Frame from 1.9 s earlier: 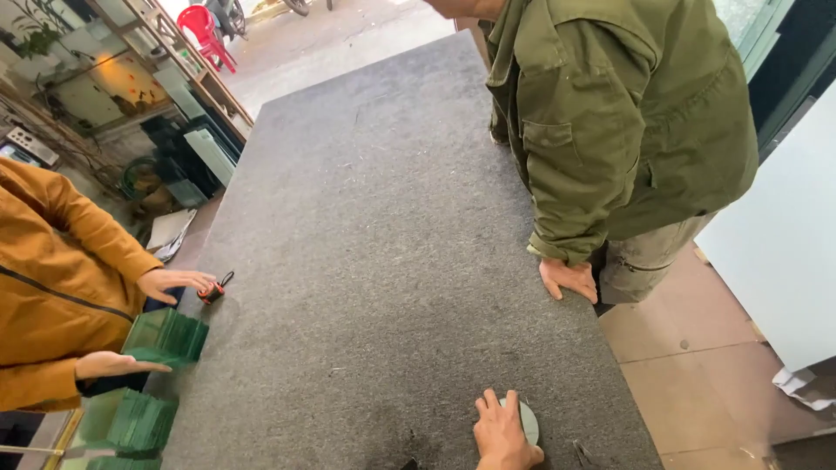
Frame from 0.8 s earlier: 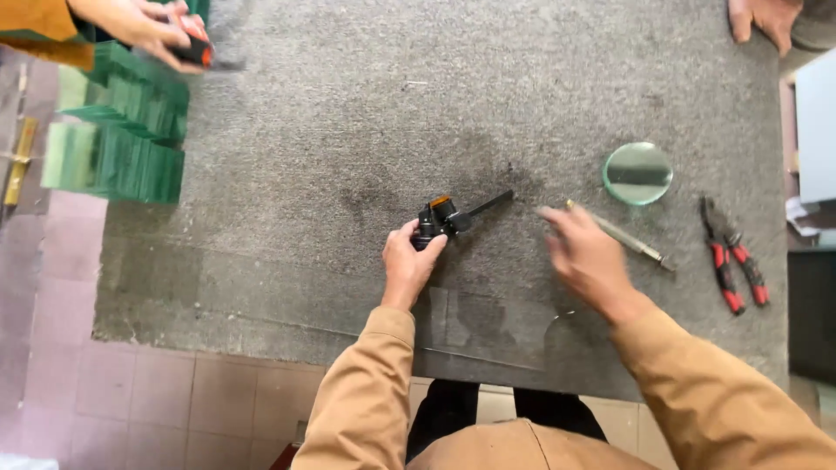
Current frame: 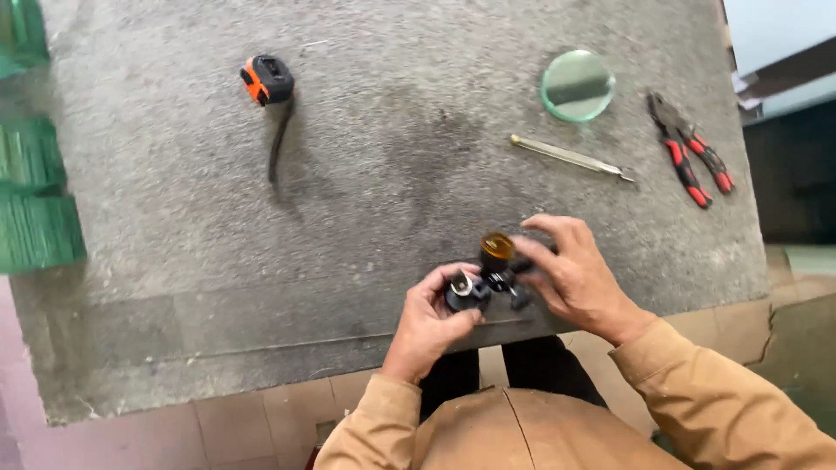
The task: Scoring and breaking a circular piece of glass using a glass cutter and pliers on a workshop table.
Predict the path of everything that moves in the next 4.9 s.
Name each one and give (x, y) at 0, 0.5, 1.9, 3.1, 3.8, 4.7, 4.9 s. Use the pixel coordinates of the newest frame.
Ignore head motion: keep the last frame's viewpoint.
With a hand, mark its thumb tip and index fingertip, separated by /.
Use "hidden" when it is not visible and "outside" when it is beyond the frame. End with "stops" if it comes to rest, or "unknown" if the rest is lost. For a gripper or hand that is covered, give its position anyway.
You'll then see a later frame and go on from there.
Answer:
black circle glass cutter with amber cap: (494, 277) (531, 313) (525, 291) (525, 298) (526, 291) (497, 313) (515, 287)
left hand: (479, 310)/(472, 276) (497, 314)/(500, 290) (489, 304)/(477, 270) (497, 308)/(481, 267) (498, 308)/(485, 270) (431, 350)/(435, 324) (472, 295)/(468, 281)
right hand: (518, 279)/(514, 251) (553, 329)/(550, 317) (570, 296)/(576, 286) (572, 294)/(580, 289) (579, 290)/(584, 293) (588, 311)/(579, 331) (578, 302)/(581, 312)

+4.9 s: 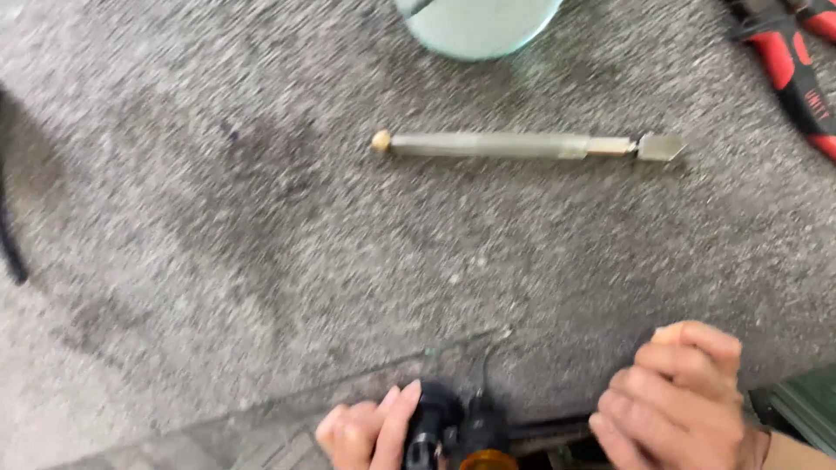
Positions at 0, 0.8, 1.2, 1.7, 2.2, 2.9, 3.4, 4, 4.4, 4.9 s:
black circle glass cutter with amber cap: (475, 439) (482, 439) (455, 423) (474, 379) (495, 393) (483, 442) (473, 420) (487, 443) (404, 463) (392, 445)
left hand: (422, 418)/(415, 385) (454, 446)/(413, 397) (459, 430)/(417, 393) (467, 419)/(423, 386) (279, 434)/(182, 438) (247, 403)/(137, 396) (254, 392)/(145, 384) (236, 427)/(121, 408) (200, 449)/(104, 432) (177, 467)/(93, 442)
right hand: (604, 407)/(614, 409) outside outside (426, 384)/(464, 390) (549, 414)/(557, 415) (583, 435)/(592, 417) (591, 409)/(602, 424) outside outside (417, 467)/(355, 426)

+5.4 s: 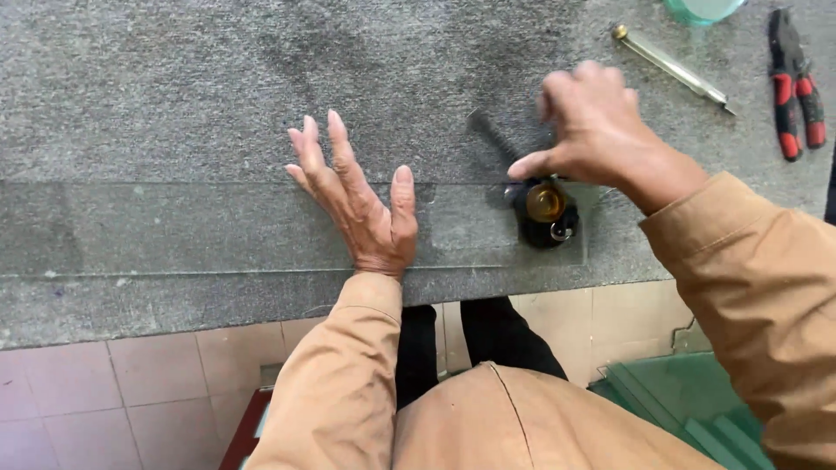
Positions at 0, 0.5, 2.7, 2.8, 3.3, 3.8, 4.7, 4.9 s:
black circle glass cutter with amber cap: (538, 202) (588, 218) hidden hidden hidden (561, 174) (449, 61) (449, 61)
pen-style glass cutter with brass tip: (674, 69) (674, 69) (674, 69) (674, 69) (674, 69) (674, 69) (624, 205) (587, 260)
right hand: (512, 183)/(548, 127) (613, 209)/(671, 191) unknown

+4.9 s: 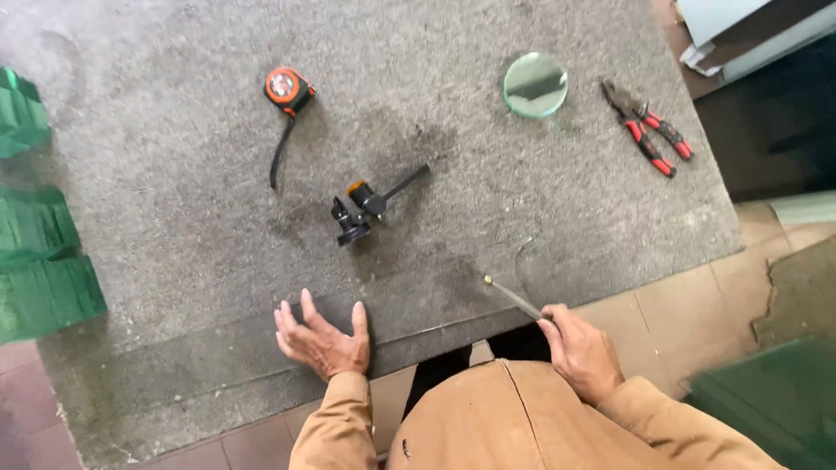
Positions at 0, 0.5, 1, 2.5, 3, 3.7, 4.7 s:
pen-style glass cutter with brass tip: (525, 305) (525, 301) (575, 318) (639, 276) (621, 284) (586, 299) (621, 225)
long clear glass strip: (294, 339) (294, 339) (316, 320) (359, 305) stops
left hand: (355, 305)/(301, 294) (361, 305)/(309, 290) (375, 312)/(336, 296) (427, 270)/(393, 251) (439, 293)/(396, 275) (437, 294)/(399, 274) (455, 316)/(459, 313)
right hand: (546, 325)/(546, 320) (542, 327)/(543, 317) (572, 339)/(576, 341) (617, 289)/(616, 298) (585, 275)/(582, 272) (559, 279)/(562, 281) (602, 236)/(598, 240)

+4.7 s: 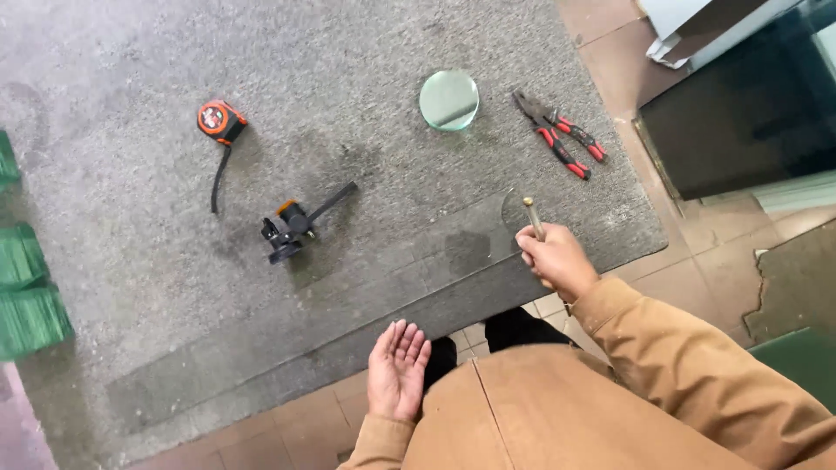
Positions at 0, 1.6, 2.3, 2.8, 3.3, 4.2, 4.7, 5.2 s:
pen-style glass cutter with brass tip: (537, 227) (515, 297) (553, 272) (477, 202) (444, 181) stops
red and black pliers: (555, 132) (555, 132) (555, 132) (555, 132) (552, 130) (629, 301) (557, 352) (548, 345)
long clear glass strip: (320, 313) (314, 322) (359, 282) stops
clear glass piece with circular score: hidden (476, 237) (506, 251) (392, 293) (467, 256) (528, 249) (518, 249) (520, 253)
left hand: (388, 324)/(396, 321) (394, 290)/(409, 292) (425, 304)/(443, 318) (383, 314)/(384, 315) (439, 261)/(437, 258) (513, 260)/(507, 255) (505, 263)/(481, 239) (510, 267)/(488, 245)
right hand: (524, 239)/(521, 243) (491, 314)/(498, 313) (509, 277)/(540, 290) (480, 228)/(474, 223) (546, 172)/(550, 139) (605, 319)/(605, 318) (543, 375)/(538, 368) (534, 364)/(534, 368)

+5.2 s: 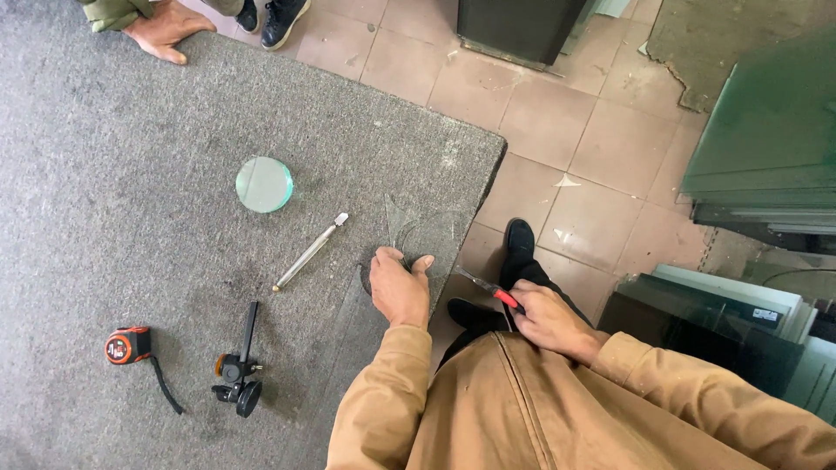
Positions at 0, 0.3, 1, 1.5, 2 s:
red and black pliers: (502, 296) (502, 295) (510, 303) (513, 283) (513, 275)
left hand: (429, 260)/(399, 260) (429, 259)/(399, 260) (423, 256)/(411, 251) (421, 259)/(381, 253) (421, 259)/(382, 256)
right hand: (515, 314)/(518, 317) (512, 309)/(518, 313) (530, 322)/(523, 322) (531, 301)/(526, 303) (529, 290)/(532, 292)

